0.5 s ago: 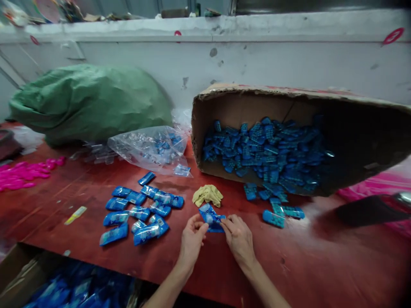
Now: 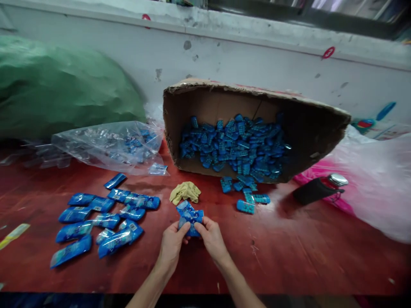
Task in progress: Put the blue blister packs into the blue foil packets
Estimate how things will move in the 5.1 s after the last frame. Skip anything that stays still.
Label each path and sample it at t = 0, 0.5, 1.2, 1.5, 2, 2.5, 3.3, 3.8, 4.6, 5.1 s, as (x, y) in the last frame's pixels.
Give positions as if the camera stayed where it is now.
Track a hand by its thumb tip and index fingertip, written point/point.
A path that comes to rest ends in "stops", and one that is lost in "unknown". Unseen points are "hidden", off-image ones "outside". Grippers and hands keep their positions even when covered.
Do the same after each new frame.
blue blister pack: (246, 207) (246, 207) (228, 204) (213, 212) (217, 211) (211, 221) (207, 227) (204, 233) (198, 242) (200, 239)
left hand: (190, 222)/(190, 226) (196, 220)/(195, 225) (188, 224)/(188, 232) (185, 225)/(185, 232) (182, 225)/(186, 232) (182, 223)/(187, 231) (182, 221)/(185, 227) (183, 220)/(186, 223) (192, 227)/(199, 221) (197, 228)/(204, 225)
right hand: (194, 223)/(192, 227) (198, 219)/(197, 228) (227, 207)/(229, 196) (214, 218)/(212, 205) (219, 210)/(220, 199) (216, 226)/(221, 212) (210, 238)/(216, 221) (206, 242)/(211, 224) (202, 252)/(204, 216) (205, 250)/(204, 216)

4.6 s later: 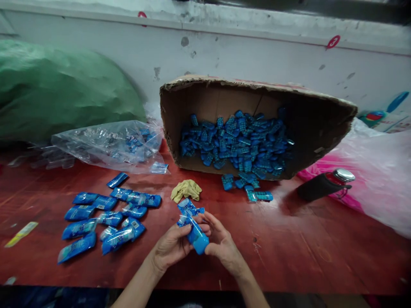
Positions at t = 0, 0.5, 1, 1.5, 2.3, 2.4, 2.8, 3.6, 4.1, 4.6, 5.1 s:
blue foil packet: (191, 228) (193, 226) (195, 228) (195, 233) (196, 231) (194, 230) (194, 229) (196, 235) stops
left hand: (193, 225)/(200, 219) (198, 226)/(205, 223) (204, 230)/(206, 225) (204, 234)/(208, 231) (203, 233)/(208, 226) (202, 232)/(205, 224) (201, 230)/(202, 227) (199, 233)/(204, 232) (201, 232)/(204, 230) (191, 221)/(193, 221) (194, 224)/(195, 222)
right hand: (203, 250)/(204, 214) (206, 248)/(204, 214) (208, 248)/(204, 215) (205, 257)/(202, 221) (204, 248)/(204, 221) (205, 245)/(205, 221) (201, 242)/(200, 234) (200, 255)/(202, 226) (201, 241)/(198, 227) (197, 247)/(195, 230) (198, 240)/(196, 231)

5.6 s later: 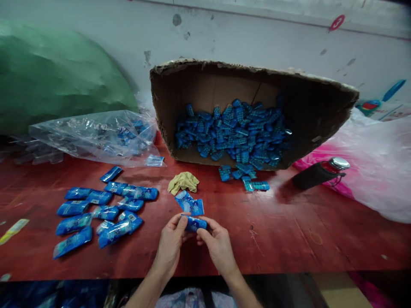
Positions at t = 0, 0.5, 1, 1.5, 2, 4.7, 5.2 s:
blue foil packet: (195, 224) (191, 224) (188, 228) (125, 202) (101, 201) stops
blue blister pack: (196, 224) (193, 224) (189, 228) (126, 203) (101, 201) stops
left hand: (188, 215)/(189, 212) (184, 214)/(186, 217) (184, 217)/(183, 217) (119, 200)/(113, 194) (178, 182)/(176, 173) unknown
right hand: (198, 230)/(195, 219) (198, 227)/(197, 214) (196, 224)/(192, 223) (198, 215)/(193, 207) (182, 186)/(181, 175) (285, 124)/(287, 122) (270, 134)/(271, 131)

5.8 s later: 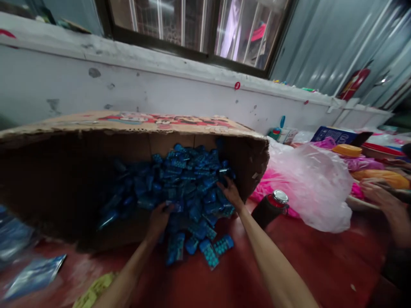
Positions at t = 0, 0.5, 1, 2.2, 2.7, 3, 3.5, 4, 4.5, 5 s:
blue foil packet: (172, 207) (182, 231) (173, 252) outside outside outside outside outside outside outside
bunch of blue blister packs: (199, 214) (203, 245) (203, 286) (199, 295) stops
left hand: (172, 206)/(173, 206) (185, 228)/(187, 229) (171, 255)/(172, 250) outside outside outside outside outside outside outside
right hand: (218, 182)/(221, 175) (210, 208)/(211, 197) (220, 254)/(213, 242) outside outside outside (153, 304)/(150, 291) outside outside outside

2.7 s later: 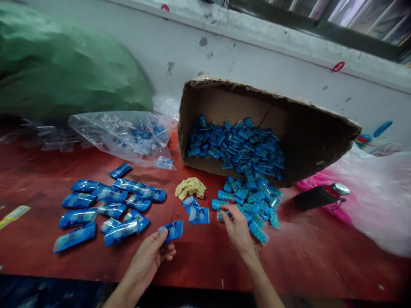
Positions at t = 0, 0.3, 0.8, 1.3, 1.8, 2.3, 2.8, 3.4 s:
blue foil packet: (172, 231) (184, 230) (182, 231) (187, 231) (189, 230) (189, 228) (201, 231) (203, 237)
blue blister pack: (220, 204) (219, 206) (226, 201) (210, 223) (206, 235) (200, 239) (204, 245) (208, 245)
left hand: (171, 229)/(170, 236) (181, 226)/(183, 235) (180, 228)/(181, 237) (185, 228)/(186, 238) (186, 225)/(186, 228) (194, 227)/(195, 230) (202, 238)/(210, 235) (209, 245)/(214, 239)
right hand: (223, 209)/(219, 205) (216, 215)/(217, 201) (225, 195)/(221, 191) (214, 219)/(215, 210) (206, 237)/(213, 231) (204, 245)/(204, 236) (203, 260)/(203, 222) (208, 253)/(204, 226)

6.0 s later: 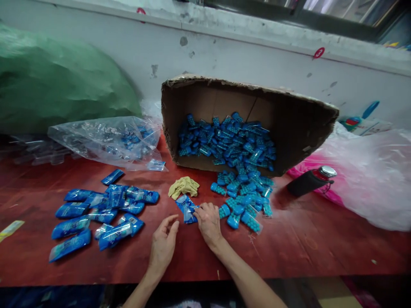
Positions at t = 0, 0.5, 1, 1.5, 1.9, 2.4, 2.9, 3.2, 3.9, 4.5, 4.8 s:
blue foil packet: (191, 215) (187, 225) (187, 225) (189, 224) (188, 228) (189, 220) (185, 223) (182, 225) (184, 224) (195, 220) (195, 218)
blue blister pack: (223, 211) (223, 211) (223, 211) (223, 211) (219, 215) (209, 222) (203, 230) (201, 236) (196, 233) (201, 235) (202, 232)
left hand: (180, 222)/(178, 217) (188, 220)/(188, 223) (190, 222)/(189, 225) (191, 222)/(191, 225) (184, 223)/(184, 230) (183, 223)/(184, 227) (183, 222)/(183, 224) (182, 222)/(181, 222) (188, 223)/(188, 221) (192, 225)/(195, 221) (194, 227)/(198, 223)
right hand: (196, 212)/(194, 212) (192, 221)/(192, 212) (194, 220)/(194, 228) (193, 219)/(196, 228) (218, 215)/(217, 208) (210, 216)/(208, 217) (203, 225)/(201, 223) (201, 225)/(200, 226) (197, 234)/(196, 222) (198, 248)/(199, 213) (198, 250)/(197, 216)

